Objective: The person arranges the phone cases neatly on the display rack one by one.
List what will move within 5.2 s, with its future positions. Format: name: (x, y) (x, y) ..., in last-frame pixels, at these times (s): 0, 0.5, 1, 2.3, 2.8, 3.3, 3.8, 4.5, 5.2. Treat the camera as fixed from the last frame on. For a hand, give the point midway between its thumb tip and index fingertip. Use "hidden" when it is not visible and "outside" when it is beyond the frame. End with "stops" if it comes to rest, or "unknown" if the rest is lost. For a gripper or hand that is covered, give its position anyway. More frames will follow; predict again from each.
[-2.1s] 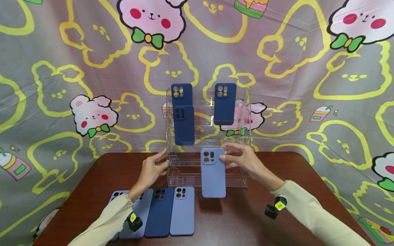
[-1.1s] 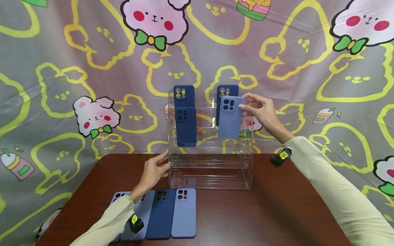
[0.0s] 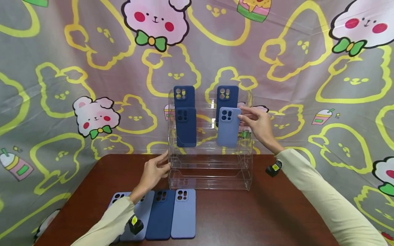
light blue phone case: (183, 213) (183, 213) (183, 213) (183, 213) (183, 213) (183, 213) (189, 220) (195, 222) (196, 220)
right hand: (240, 111) (239, 112) (239, 112) (219, 157) (199, 180) (185, 198) (189, 208) (199, 207) (203, 199)

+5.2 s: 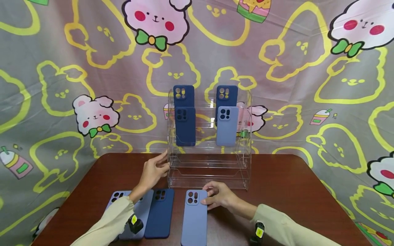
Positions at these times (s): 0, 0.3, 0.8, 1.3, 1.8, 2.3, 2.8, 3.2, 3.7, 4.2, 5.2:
light blue phone case: (195, 219) (197, 217) (200, 196) (202, 167) (202, 140) (193, 141) (189, 144) (187, 148) stops
right hand: (201, 197) (202, 192) (205, 174) (209, 149) (210, 124) (199, 127) (195, 128) (192, 133) (194, 131) (197, 135) (250, 138)

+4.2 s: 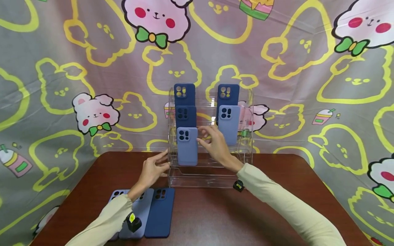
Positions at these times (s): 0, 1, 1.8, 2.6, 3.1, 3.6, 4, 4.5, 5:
light blue phone case: (113, 214) (113, 214) (113, 214) (113, 214) (114, 215) (113, 210) (112, 207) (129, 175) (166, 143)
left hand: (169, 156) (168, 156) (168, 157) (126, 177) (118, 200) unknown
right hand: (197, 134) (251, 137) (250, 151) stops

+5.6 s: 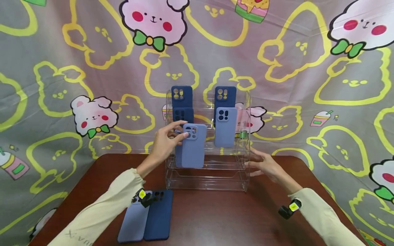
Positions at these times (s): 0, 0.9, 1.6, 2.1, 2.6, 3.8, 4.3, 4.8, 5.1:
light blue phone case: (194, 146) (222, 146) (226, 149) stops
left hand: (187, 129) (215, 132) (220, 134) (220, 134) (219, 140) (155, 160) (146, 185) (137, 200) (135, 200)

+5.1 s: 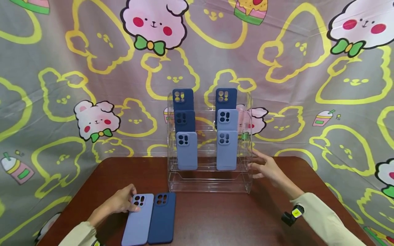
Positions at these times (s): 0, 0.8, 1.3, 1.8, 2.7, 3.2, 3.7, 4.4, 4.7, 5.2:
light blue phone case: (138, 219) (139, 197) (158, 166) (177, 158) (186, 167) (185, 171) stops
left hand: (138, 203) (133, 178) (149, 150) (168, 146) (179, 154) (178, 158) (179, 158) (174, 159) (170, 161) (159, 169)

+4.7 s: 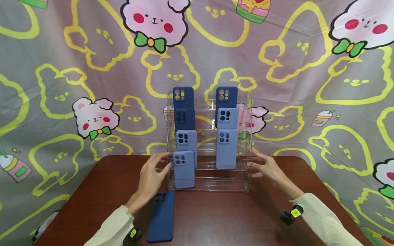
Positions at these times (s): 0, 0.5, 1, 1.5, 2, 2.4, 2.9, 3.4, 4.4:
dark blue phone case: (161, 216) (161, 216) (161, 216) (161, 217) (161, 220) (161, 219) (161, 207) (179, 181) (218, 160)
left hand: (170, 160) (159, 168) (160, 188) (161, 203) (158, 203) (159, 197) (161, 183) (174, 164) (212, 146)

